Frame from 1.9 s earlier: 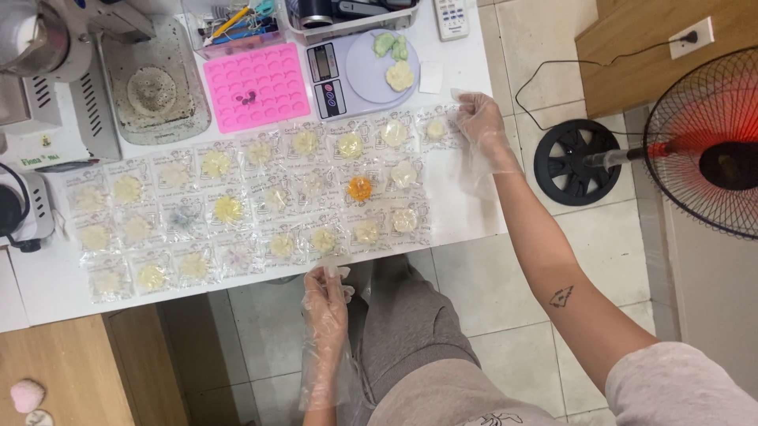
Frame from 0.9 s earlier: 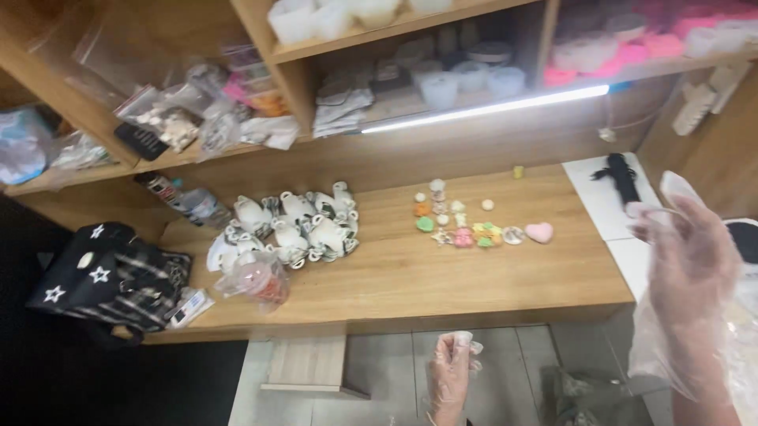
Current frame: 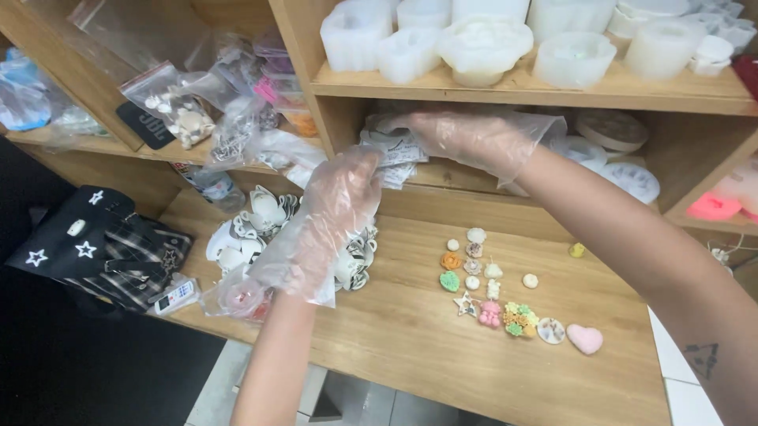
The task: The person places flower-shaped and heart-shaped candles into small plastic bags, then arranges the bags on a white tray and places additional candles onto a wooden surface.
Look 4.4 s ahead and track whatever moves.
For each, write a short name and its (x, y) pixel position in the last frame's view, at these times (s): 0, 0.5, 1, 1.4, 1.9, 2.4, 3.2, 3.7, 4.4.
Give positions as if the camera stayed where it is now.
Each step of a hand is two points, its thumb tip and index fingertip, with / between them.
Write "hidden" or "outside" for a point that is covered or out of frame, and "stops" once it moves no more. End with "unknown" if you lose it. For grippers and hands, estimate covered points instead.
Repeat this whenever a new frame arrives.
printed plastic bag: hidden hidden (385, 178) (415, 225) (423, 252) (432, 251) (441, 272) (435, 271) (442, 263)
left hand: (375, 175)/(377, 157) (360, 152)/(367, 139) (355, 207)/(352, 198) (380, 225)/(366, 205) (414, 254)/(411, 246) (424, 254)/(427, 242) (445, 253)/(432, 242) (436, 238)/(435, 250) (441, 238)/(435, 239)
right hand: (431, 110)/(396, 100) (465, 57)/(411, 57) (442, 125)/(440, 92) (437, 223)/(435, 200) (436, 247)/(437, 227) (440, 252)/(438, 236) (449, 249)/(451, 232) (454, 247)/(447, 228) (457, 259)/(449, 243)

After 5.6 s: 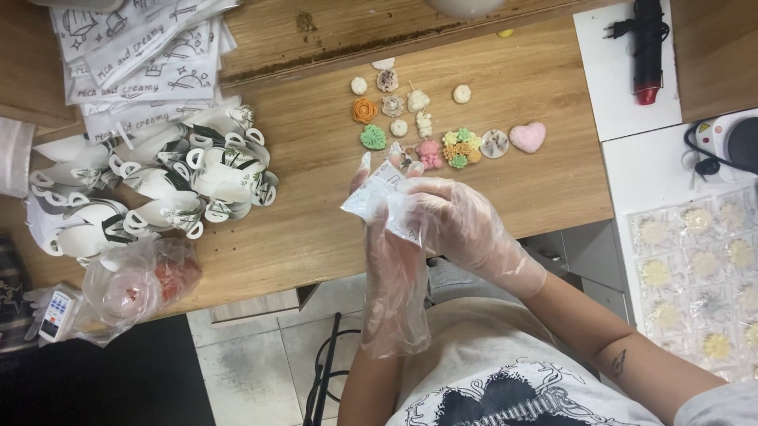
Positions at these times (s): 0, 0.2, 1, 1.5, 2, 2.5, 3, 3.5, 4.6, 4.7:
printed plastic bag: (385, 201) (387, 206) (385, 220) (369, 213) (353, 209) (352, 194) (347, 203) (344, 197) (350, 193) (350, 191)
small white flower candle: (462, 93) (462, 93) (462, 93) (471, 88) (460, 95) (405, 242) (389, 240) (375, 227) (359, 208) (362, 202)
left hand: (378, 204)/(364, 168) (378, 202)/(361, 173) (350, 201)/(359, 195) (334, 197)/(348, 189) (318, 193)/(344, 177) (308, 178)/(317, 163) (301, 194)/(300, 164) (300, 195)/(296, 159) (307, 194)/(312, 159) (307, 194)/(315, 154)
right hand: (406, 224)/(411, 203) (407, 217)/(412, 195) (448, 154)/(454, 131) (457, 102)/(471, 82) (451, 113)/(464, 93) (411, 259)/(407, 231) (396, 263)/(398, 223) (379, 245)/(377, 214) (373, 225)/(368, 200) (374, 222)/(370, 194)

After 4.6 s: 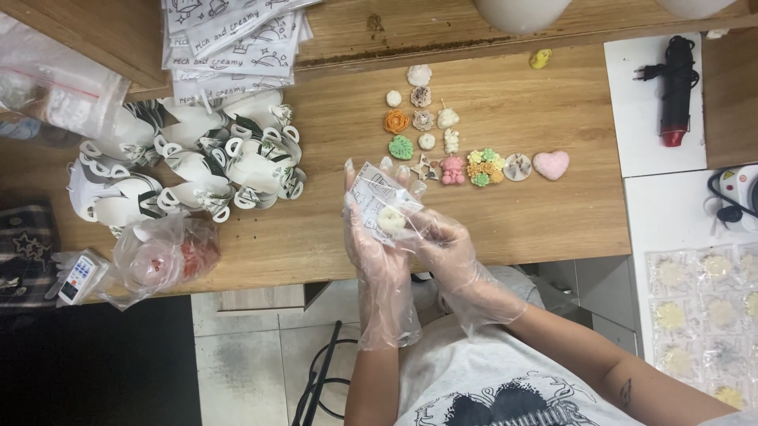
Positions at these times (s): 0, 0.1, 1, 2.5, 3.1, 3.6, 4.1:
printed plastic bag: (383, 204) (382, 202) (376, 181) (425, 298) (430, 281) (436, 229) (417, 237)
small white flower candle: (391, 219) (394, 214) (389, 202) hidden hidden hidden hidden
left hand: (344, 201)/(350, 168) (344, 200)/(353, 164) (375, 200)/(388, 179) (402, 290)/(448, 307) (398, 246)/(438, 263) (383, 254)/(394, 228) (402, 247)/(415, 241)
right hand: (401, 236)/(398, 212) (402, 234)/(400, 207) (401, 222)/(397, 198) (469, 320)/(423, 269) (424, 305)/(402, 268) (444, 246)/(428, 214) (441, 243)/(435, 213)

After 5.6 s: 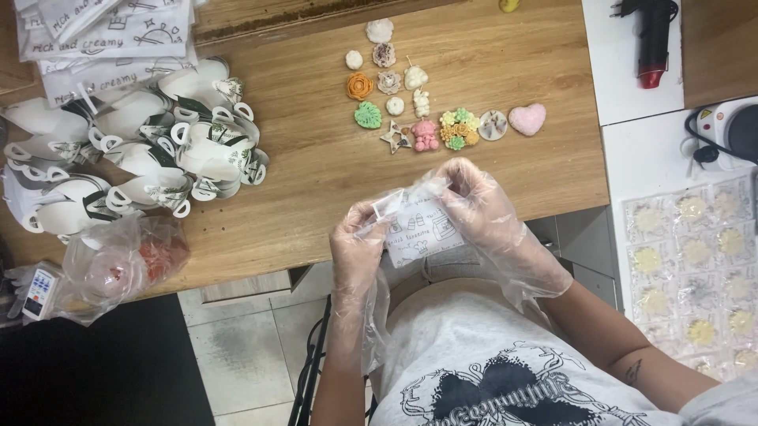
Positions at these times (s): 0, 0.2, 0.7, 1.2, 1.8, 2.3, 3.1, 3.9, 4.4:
printed plastic bag: (420, 227) (418, 233) (421, 236) (443, 230) (551, 204) (653, 293) outside outside outside
small white flower candle: hidden hidden hidden hidden (548, 203) (631, 290) outside outside outside
left hand: (388, 215)/(383, 201) (383, 213)/(378, 187) (397, 220)/(391, 211) (412, 215)/(412, 203) (546, 218)/(545, 184) (618, 281)/(626, 273) outside outside outside/(649, 425)
right hand: (433, 189)/(431, 187) (436, 193)/(422, 180) (438, 202)/(433, 202) (470, 216)/(459, 204) (589, 218)/(580, 196) (681, 309)/(652, 294) outside outside outside

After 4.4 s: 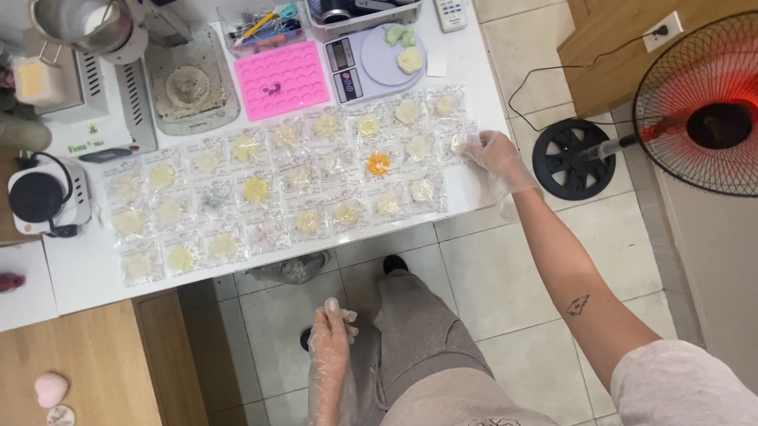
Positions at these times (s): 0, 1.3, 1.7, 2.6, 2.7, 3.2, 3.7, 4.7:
small white flower candle: outside outside outside outside outside outside outside (428, 168)
left hand: (334, 303)/(343, 316) outside outside outside outside outside outside (352, 361)/(350, 343)
right hand: (463, 148)/(476, 141) outside outside outside outside outside outside (420, 214)/(426, 188)

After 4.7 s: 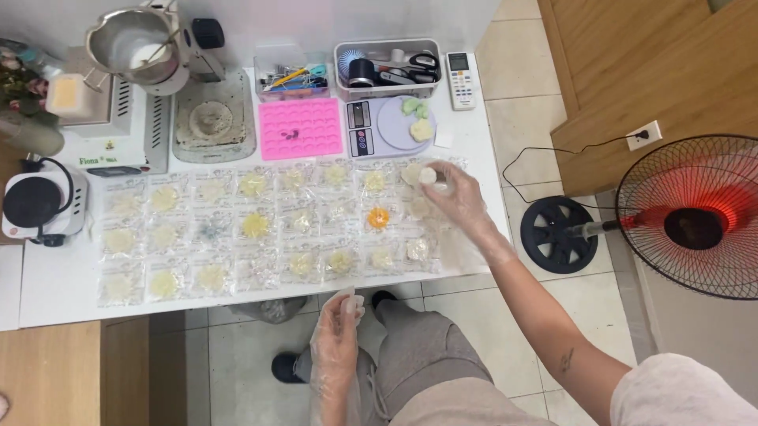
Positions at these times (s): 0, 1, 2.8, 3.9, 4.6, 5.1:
left hand: (350, 309)/(349, 298) (361, 295)/(355, 288) unknown
right hand: (421, 188)/(427, 168) (374, 171)/(376, 142) outside unknown

